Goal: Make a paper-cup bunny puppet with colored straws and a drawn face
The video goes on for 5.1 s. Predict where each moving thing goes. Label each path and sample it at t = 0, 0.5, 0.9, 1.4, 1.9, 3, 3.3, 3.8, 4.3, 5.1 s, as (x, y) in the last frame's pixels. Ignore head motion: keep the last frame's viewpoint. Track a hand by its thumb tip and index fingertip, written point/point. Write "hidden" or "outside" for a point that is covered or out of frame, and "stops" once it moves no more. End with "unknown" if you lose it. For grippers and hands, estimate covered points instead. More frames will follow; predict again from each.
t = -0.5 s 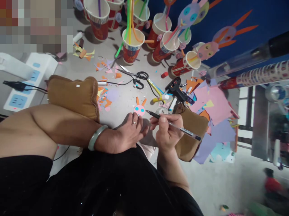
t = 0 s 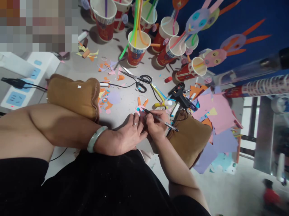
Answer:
clear pen with black grip: (159, 119) (156, 121) (155, 122) stops
right hand: (148, 113)/(149, 112) (144, 115)/(145, 114) (144, 116)/(145, 114) (143, 116)/(145, 115) (142, 116)/(144, 115) (143, 115)/(144, 114) stops

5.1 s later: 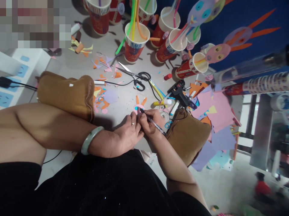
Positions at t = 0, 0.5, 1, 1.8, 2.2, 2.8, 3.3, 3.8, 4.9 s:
clear pen with black grip: (152, 121) (152, 121) (158, 121) stops
right hand: (143, 114)/(143, 114) (143, 114)/(144, 114) (149, 113)/(150, 114) stops

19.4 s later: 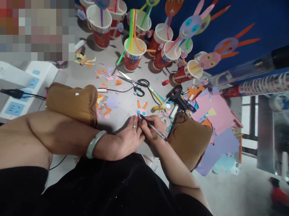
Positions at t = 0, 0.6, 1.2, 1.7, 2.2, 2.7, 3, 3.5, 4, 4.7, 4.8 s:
right hand: (142, 120)/(144, 119) (141, 120)/(142, 119) (141, 119)/(142, 119) (142, 119)/(143, 120) (143, 119)/(144, 121) (145, 119)/(146, 121) (150, 119)/(151, 122) (148, 119)/(149, 121) (148, 119)/(149, 121) (150, 118)/(151, 123) (150, 119)/(151, 123)

